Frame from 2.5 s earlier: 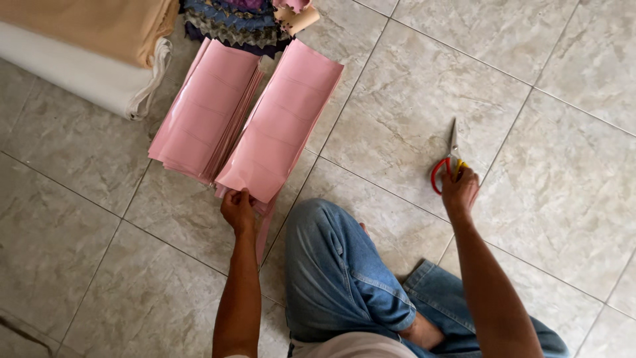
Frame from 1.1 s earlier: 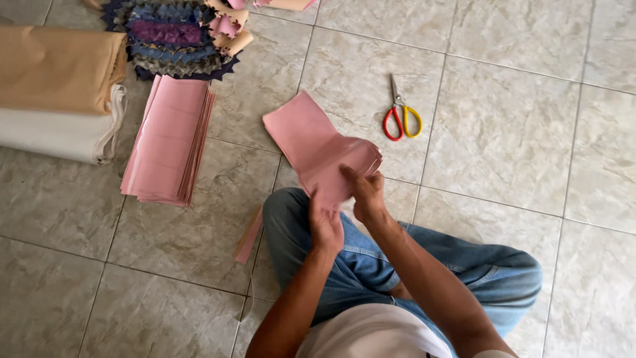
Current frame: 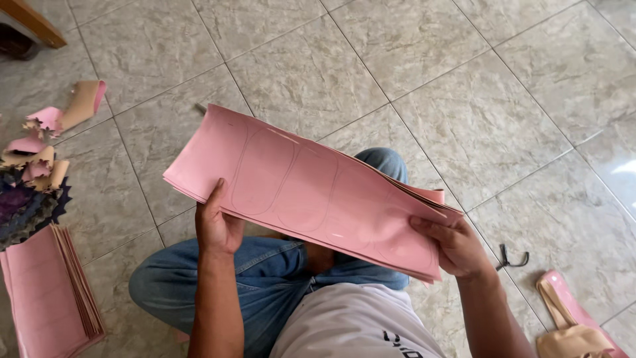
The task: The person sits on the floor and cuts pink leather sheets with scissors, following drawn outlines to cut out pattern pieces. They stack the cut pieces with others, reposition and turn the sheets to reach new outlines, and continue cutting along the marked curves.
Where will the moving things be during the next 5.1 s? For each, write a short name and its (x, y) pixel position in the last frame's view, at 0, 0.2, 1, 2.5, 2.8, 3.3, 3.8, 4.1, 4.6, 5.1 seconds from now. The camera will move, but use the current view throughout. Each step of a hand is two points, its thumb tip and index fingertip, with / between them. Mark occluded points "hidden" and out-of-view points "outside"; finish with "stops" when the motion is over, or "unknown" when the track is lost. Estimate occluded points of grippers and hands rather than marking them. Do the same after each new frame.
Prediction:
stack of pink leather sheets: (308, 191) (316, 193) (403, 133) outside outside outside stops
stack of pink leather sheets: (48, 295) (48, 295) (48, 295) (48, 295) (48, 295) (48, 295) (48, 295) (48, 295) (48, 295) (71, 283)
left hand: (220, 181)/(221, 165) (220, 185)/(217, 168) (319, 89)/(318, 78) (326, 67)/(309, 51) (325, 66)/(307, 51) (325, 62)/(311, 47) (337, 81)/(332, 69) (314, 106)/(317, 105) (108, 225)/(112, 223) (65, 292)/(25, 318)
right hand: (418, 222)/(406, 207) (430, 218)/(421, 205) (484, 186)/(477, 174) outside outside (372, 69)/(388, 55) (349, 84)/(360, 75) (317, 105)/(311, 109) (213, 164)/(211, 157) (211, 148)/(214, 144)

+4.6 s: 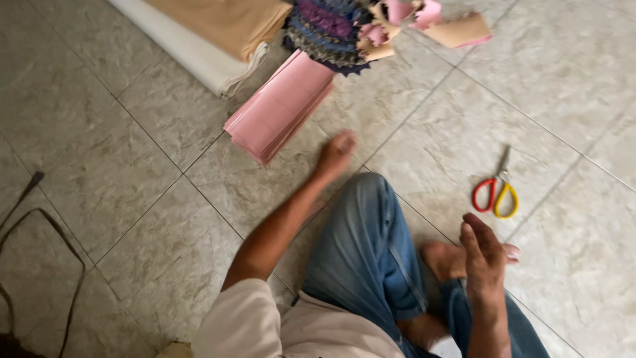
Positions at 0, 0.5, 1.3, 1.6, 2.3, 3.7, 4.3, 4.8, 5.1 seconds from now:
stack of pink leather sheets: (281, 105) (288, 112) (347, 146) (429, 248) outside outside outside outside outside
left hand: (354, 139)/(355, 135) (281, 117)/(254, 98) (328, 138)/(331, 124) (406, 213)/(421, 201) outside outside outside outside outside
right hand: (466, 229)/(469, 216) (477, 207)/(481, 203) (394, 170)/(395, 149) (455, 255)/(450, 244) outside outside outside outside outside

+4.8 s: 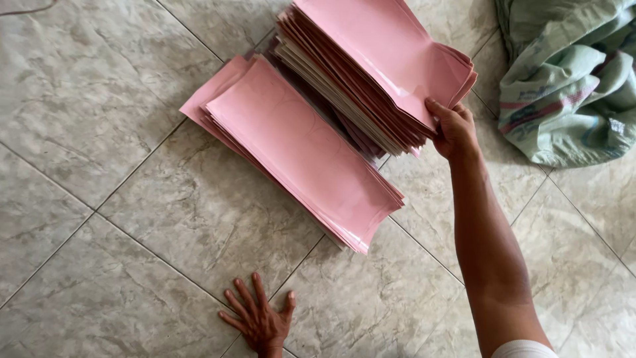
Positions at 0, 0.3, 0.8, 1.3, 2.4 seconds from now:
stack of pink leather sheets: (383, 52) (376, 59) (391, 74) hidden hidden
left hand: (291, 294)/(253, 275) (290, 295)/(253, 275) (287, 291)/(253, 272) (284, 278)/(253, 259) outside
right hand: (433, 99)/(431, 95) (441, 116)/(456, 120) (385, 195)/(405, 173) (326, 307)/(324, 280) outside

